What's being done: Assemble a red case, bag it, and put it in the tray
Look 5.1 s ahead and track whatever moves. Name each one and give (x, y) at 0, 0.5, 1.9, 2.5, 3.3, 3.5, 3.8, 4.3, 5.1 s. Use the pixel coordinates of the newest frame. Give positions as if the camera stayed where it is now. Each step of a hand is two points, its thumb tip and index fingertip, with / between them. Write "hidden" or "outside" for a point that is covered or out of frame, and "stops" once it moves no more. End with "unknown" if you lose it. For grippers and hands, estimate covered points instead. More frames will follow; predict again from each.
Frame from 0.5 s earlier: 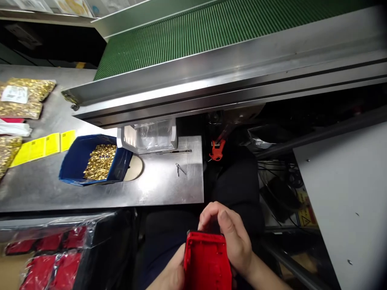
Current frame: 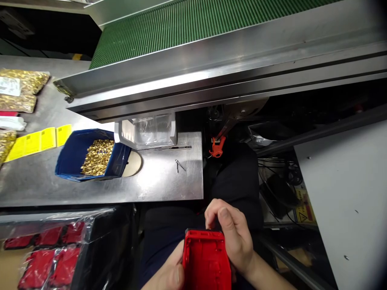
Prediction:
red plastic case with black rim: (206, 261) (204, 258) (204, 258) (203, 257) (203, 255) (203, 255) (203, 254) (203, 254) (192, 257)
left hand: (180, 275)/(226, 256) (178, 263)/(216, 243) (180, 262)/(216, 245) (178, 256)/(221, 248) (180, 255)/(221, 239) (180, 253)/(220, 237) (180, 254)/(220, 239) (181, 255)/(220, 237) (170, 244)/(211, 242)
right hand: (221, 209)/(210, 231) (220, 205)/(212, 226) (216, 205)/(205, 225) (218, 203)/(212, 223) (217, 201)/(210, 220) (217, 201)/(211, 222) (216, 200)/(207, 219) (216, 200)/(208, 220) (223, 192)/(216, 207)

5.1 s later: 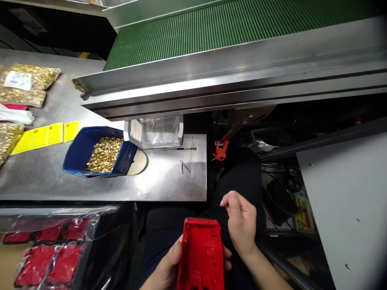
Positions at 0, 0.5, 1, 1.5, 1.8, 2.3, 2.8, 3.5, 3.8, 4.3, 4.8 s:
red plastic case with black rim: (201, 255) (175, 270) (183, 267) (198, 261) (203, 262) (206, 264) (209, 266) (202, 264) stops
metal nail clipper: (184, 166) (183, 168) (194, 174) (194, 239) (198, 238) (200, 237) (203, 237) (211, 188) (201, 232) (196, 237) (196, 233)
left hand: (180, 242)/(219, 243) (152, 258)/(192, 242) (161, 264)/(189, 221) (192, 269)/(206, 220) (199, 270)/(211, 221) (203, 269)/(212, 221) (206, 265)/(216, 224) (190, 265)/(205, 223) (192, 261)/(208, 223) (196, 260)/(212, 226) (194, 256)/(211, 226)
right hand: (230, 194)/(222, 208) (185, 170)/(188, 170) (192, 176)/(193, 177) (204, 246)/(194, 239) (206, 245)/(197, 239) (209, 243)/(199, 237) (211, 242)/(202, 239) (209, 193)/(208, 190) (206, 235)/(201, 229) (204, 239)/(194, 238) (204, 234)/(196, 233)

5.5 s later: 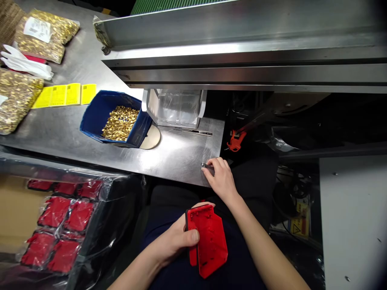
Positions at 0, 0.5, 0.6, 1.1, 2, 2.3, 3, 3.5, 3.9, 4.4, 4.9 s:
red plastic case with black rim: (207, 240) (199, 246) (196, 245) (188, 215) (180, 220) (176, 219) (172, 227) (177, 217) (184, 212) stops
metal nail clipper: (206, 166) (196, 155) stops
beige round disc: (150, 137) (150, 137) (150, 137) (150, 137) (150, 137) (150, 137) (159, 151) (199, 191) (205, 222) (197, 215) (196, 223)
left hand: (197, 235)/(212, 205) (181, 275)/(208, 207) (179, 272)/(206, 206) (176, 204)/(195, 197) (161, 196)/(187, 187) (158, 199)/(180, 189) (159, 205)/(178, 198) (168, 196)/(183, 192) (178, 192)/(189, 190) stops
right hand: (205, 168)/(207, 167) (196, 158)/(198, 153) (205, 158)/(204, 153) (199, 247)/(194, 234) (201, 158)/(198, 158) (186, 144)/(184, 145) (162, 160)/(157, 152) (191, 198)/(193, 192) (206, 226)/(200, 224) (201, 221)/(199, 223) (198, 224)/(197, 225)

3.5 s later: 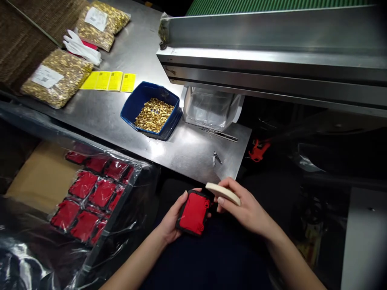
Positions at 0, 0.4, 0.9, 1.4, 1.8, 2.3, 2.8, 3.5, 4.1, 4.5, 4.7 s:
red plastic case with black rim: (193, 213) (200, 210) (200, 210) (202, 212) (201, 211) (200, 212) (202, 212) (200, 209) stops
beige round disc: (223, 193) (222, 226) (214, 217) (212, 224) (213, 220) (211, 221) (216, 224) (211, 219) (217, 224) (215, 224) (211, 219)
left hand: (188, 191)/(201, 190) (197, 189)/(207, 190) (200, 190)/(208, 191) (200, 188)/(209, 192) (201, 189)/(209, 192) (201, 190)/(208, 192) (202, 189)/(209, 192) (201, 187)/(208, 192) (202, 186)/(209, 194) stops
right hand: (217, 199)/(216, 194) (223, 230)/(217, 226) (217, 224)/(215, 225) (214, 225)/(212, 226) (216, 226)/(214, 226) (216, 224)/(213, 224) (216, 223)/(212, 223) (215, 222)/(211, 222) (217, 225)/(214, 226) (215, 225)/(213, 224) (214, 226)/(212, 223)

